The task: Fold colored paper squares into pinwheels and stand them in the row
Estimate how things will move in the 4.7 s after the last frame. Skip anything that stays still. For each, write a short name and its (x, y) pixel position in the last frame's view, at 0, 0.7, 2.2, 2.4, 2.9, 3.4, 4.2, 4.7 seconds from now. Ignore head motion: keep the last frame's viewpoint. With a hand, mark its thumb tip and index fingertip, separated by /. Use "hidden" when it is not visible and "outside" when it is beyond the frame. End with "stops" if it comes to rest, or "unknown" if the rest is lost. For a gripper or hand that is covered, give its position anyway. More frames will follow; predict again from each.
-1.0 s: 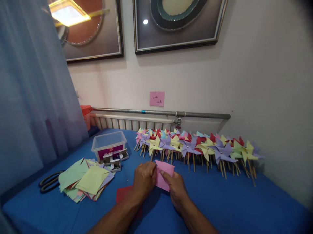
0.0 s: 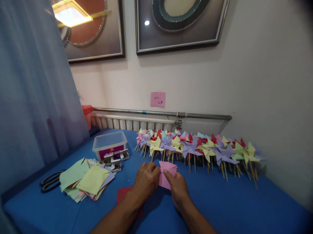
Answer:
pink paper pinwheel: (167, 175) (163, 174) (161, 173) (161, 173) (160, 175) (160, 175) (160, 177) (161, 179)
right hand: (163, 168)/(162, 171) (160, 168)/(160, 173) (164, 166)/(161, 168) (170, 162)/(163, 167) (162, 169)/(163, 167) stops

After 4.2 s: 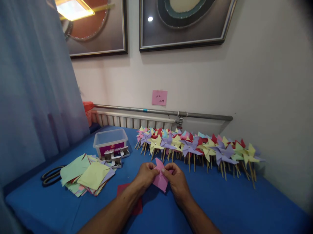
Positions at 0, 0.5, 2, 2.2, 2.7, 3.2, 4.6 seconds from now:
pink paper pinwheel: (160, 175) (161, 177) (160, 175) (160, 175) (160, 174) (158, 170) (158, 169)
left hand: (160, 170)/(156, 172) (163, 171)/(157, 173) (161, 171)/(157, 171) (161, 170)/(157, 172) (160, 169)/(156, 172) (155, 166)/(153, 168) (155, 167)/(154, 169)

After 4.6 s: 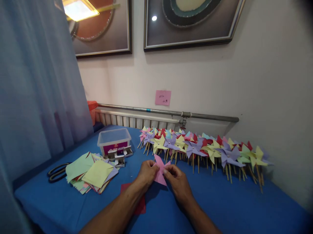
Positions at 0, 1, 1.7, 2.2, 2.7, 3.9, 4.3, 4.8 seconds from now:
pink paper pinwheel: (161, 170) (164, 172) (165, 172) (165, 173) (163, 174) (157, 163) (160, 163) (160, 163)
left hand: (158, 167)/(157, 169) (164, 169)/(159, 171) (164, 167)/(161, 170) (165, 167)/(161, 170) (165, 172)/(158, 172) (159, 163)/(153, 166) (160, 165)/(156, 169) (160, 167)/(157, 169)
right hand: (163, 168)/(164, 172) (163, 167)/(168, 160) (165, 168)/(168, 163) (165, 169)/(167, 164) (163, 170)/(166, 163) (159, 174)/(156, 171) (164, 167)/(162, 172) (164, 169)/(164, 175)

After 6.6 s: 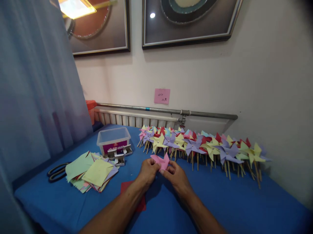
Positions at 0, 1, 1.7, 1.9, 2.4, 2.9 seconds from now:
pink paper pinwheel: (162, 162) (165, 168) (170, 162) (172, 161) (169, 162) (169, 163)
left hand: (161, 165)/(157, 167) (164, 168)/(158, 170) (161, 162)/(162, 164) (165, 167)/(168, 169) (171, 167)/(167, 169) (166, 167)/(164, 173)
right hand: (159, 170)/(162, 162) (164, 166)/(164, 168) (171, 163)/(173, 166) (171, 162)/(172, 164) (167, 162)/(168, 165) (167, 162)/(167, 163)

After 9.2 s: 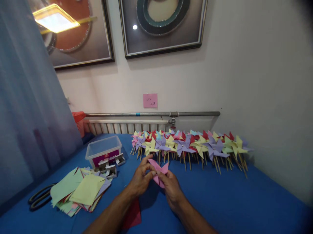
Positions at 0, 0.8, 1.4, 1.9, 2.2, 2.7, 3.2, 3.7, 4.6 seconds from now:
left hand: (154, 172)/(154, 175) (155, 170)/(152, 175) (154, 170)/(153, 175) (154, 171)/(153, 175) (154, 171)/(153, 173) (154, 171)/(152, 173) (153, 172)/(153, 172) (156, 170)/(153, 164) (156, 169)/(153, 174)

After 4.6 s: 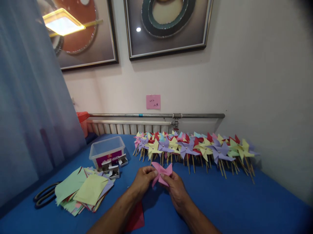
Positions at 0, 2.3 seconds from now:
left hand: (160, 171)/(156, 176) (122, 146)/(122, 145)

